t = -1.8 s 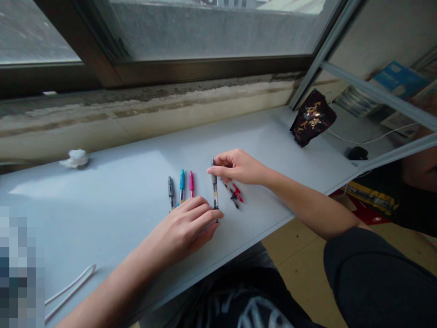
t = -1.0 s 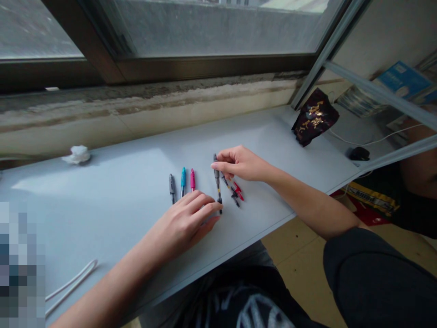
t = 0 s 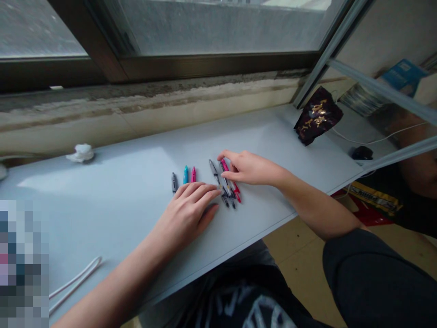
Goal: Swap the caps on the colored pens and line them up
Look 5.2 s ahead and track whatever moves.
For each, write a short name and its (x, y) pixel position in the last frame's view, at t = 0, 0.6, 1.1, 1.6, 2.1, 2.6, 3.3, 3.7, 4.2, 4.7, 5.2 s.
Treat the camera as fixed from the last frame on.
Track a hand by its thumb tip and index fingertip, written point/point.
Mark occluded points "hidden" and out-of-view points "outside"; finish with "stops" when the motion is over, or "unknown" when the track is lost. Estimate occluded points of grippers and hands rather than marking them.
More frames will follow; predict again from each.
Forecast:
pink pen: (194, 177) (198, 186) (217, 191) (219, 187) (216, 188) (198, 178) (197, 177) (199, 173) (204, 171) (207, 171) (202, 178)
left hand: (216, 204)/(221, 195) (199, 195)/(188, 204) (213, 203)/(208, 204) (206, 200)/(213, 197) (199, 190)/(206, 209) (185, 184)/(192, 192) (185, 181)/(192, 191) (192, 186)/(194, 189) (194, 189)/(196, 191) (196, 190)/(198, 192) (197, 190)/(199, 194)
right hand: (223, 176)/(218, 164) (211, 179)/(222, 179) (205, 200)/(229, 199) (210, 186)/(242, 182) (214, 199)/(230, 191) (214, 179)/(213, 166) (215, 162)/(220, 158) (219, 158)/(221, 152) (228, 137)/(230, 137) (230, 135)/(231, 135) (219, 155)/(220, 152)

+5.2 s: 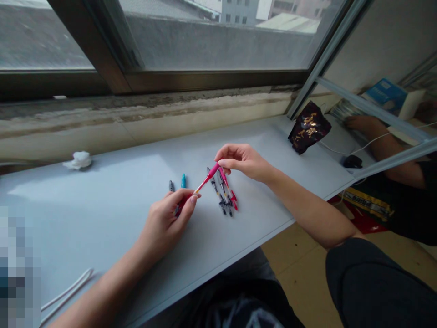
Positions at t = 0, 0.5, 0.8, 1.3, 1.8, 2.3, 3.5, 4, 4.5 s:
pink pen: (201, 186) (198, 187) (197, 185) (196, 184) (196, 184) (199, 189) (201, 192) (215, 195) (216, 194)
left hand: (196, 198)/(198, 202) (194, 195)/(197, 198) (189, 194)/(194, 197) (191, 193)/(192, 190) (193, 193)/(193, 190) (196, 196)/(198, 192) (199, 199)/(201, 192) (220, 229)/(223, 216) (224, 234)/(220, 231)
right hand: (218, 164)/(219, 161) (217, 173)/(216, 170) (217, 172)/(217, 168) (213, 170)/(227, 176) (214, 180)/(220, 176) (215, 177)/(222, 182) (214, 183)/(232, 190) (213, 176)/(228, 182) (211, 183)/(224, 186)

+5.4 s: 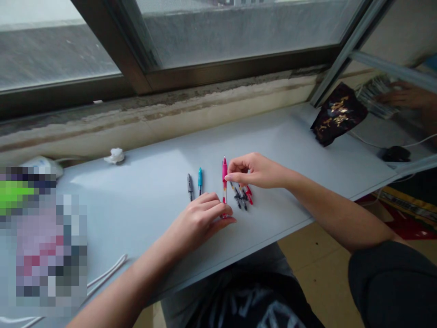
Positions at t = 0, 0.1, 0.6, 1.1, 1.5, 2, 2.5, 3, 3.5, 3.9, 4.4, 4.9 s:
teal pen: (200, 185) (200, 185) (200, 185) (200, 185) (200, 185) (200, 185) (200, 185) (200, 185) (208, 186) (224, 191) (223, 185) (221, 187)
left hand: (234, 218)/(229, 219) (234, 218)/(228, 218) (232, 214)/(227, 213) (232, 211)/(225, 213) (230, 210)/(225, 213) (230, 210)/(226, 210) (230, 211)/(224, 214) (227, 207)/(223, 194) (209, 190)/(205, 187) (218, 197)/(220, 193) (214, 194)/(217, 193) (216, 196)/(220, 188)
right hand: (224, 180)/(231, 182) (224, 179)/(230, 182) (225, 174)/(232, 177) (233, 160)/(241, 172) (232, 169)/(241, 174) (228, 174)/(240, 178) (229, 178)/(240, 179) (229, 178)/(238, 179) (224, 180)/(240, 181) (219, 193)/(247, 195) (222, 173)/(250, 192) (221, 176)/(247, 191)

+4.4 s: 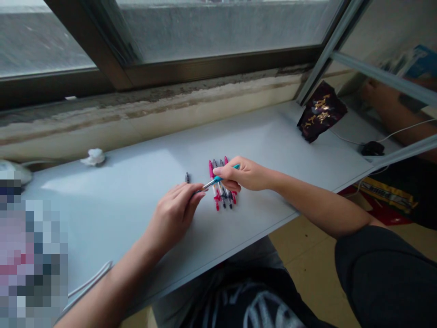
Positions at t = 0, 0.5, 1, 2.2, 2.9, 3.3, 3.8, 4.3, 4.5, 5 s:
teal pen: (210, 184) (207, 186) (209, 185) (202, 183) (200, 171) (199, 171) (198, 182) (202, 180) stops
left hand: (202, 194)/(205, 192) (203, 195)/(208, 187) (197, 195)/(209, 180) (198, 194)/(198, 194) (196, 188)/(196, 191) (194, 187)/(194, 192) (198, 192)/(201, 194) (198, 189)/(198, 191) stops
right hand: (208, 172)/(238, 190) (207, 175)/(236, 189) (202, 167)/(233, 187) (211, 180)/(216, 173) (217, 156)/(220, 147) (223, 137)/(224, 136) (214, 168)/(212, 162) (210, 171)/(219, 167) (212, 170)/(222, 171) (213, 171)/(222, 176)

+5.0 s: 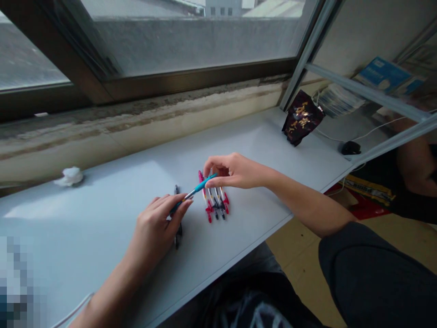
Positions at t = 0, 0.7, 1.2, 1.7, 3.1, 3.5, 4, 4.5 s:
teal pen: (189, 195) (184, 197) (204, 195) (195, 195) (196, 200) (191, 195) stops
left hand: (187, 203)/(188, 202) (188, 206)/(190, 197) (210, 229)/(216, 228) (209, 226)/(212, 220) (200, 221)/(210, 204) (199, 217)/(210, 208) (198, 218)/(208, 208) (198, 219)/(208, 216)
right hand: (201, 183)/(211, 186) (200, 183)/(218, 189) (196, 179)/(216, 183) (202, 167)/(212, 174) stops

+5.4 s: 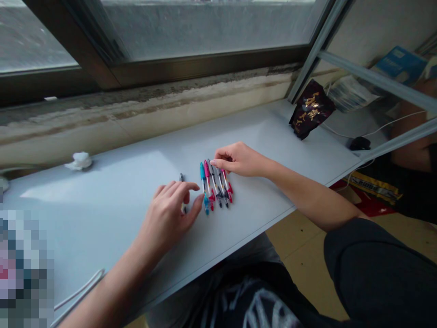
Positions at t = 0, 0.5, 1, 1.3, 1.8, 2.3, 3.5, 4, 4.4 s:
gray pen: (184, 195) (192, 186) (207, 192) (213, 199) (200, 189) (196, 182) (201, 178) (202, 175) (200, 184)
left hand: (201, 196)/(198, 193) (193, 192)/(192, 195) (202, 199)/(200, 206) (207, 197)/(192, 226) (194, 194)/(184, 212) (189, 188)/(185, 205) (197, 190)/(201, 195) stops
right hand: (208, 165)/(221, 169) (206, 184)/(229, 179) (202, 192)/(227, 193) (209, 200)/(230, 198) (207, 181)/(220, 186) (208, 180)/(210, 174) (212, 161)/(212, 150) (213, 152)/(214, 141) (206, 164)/(222, 167)

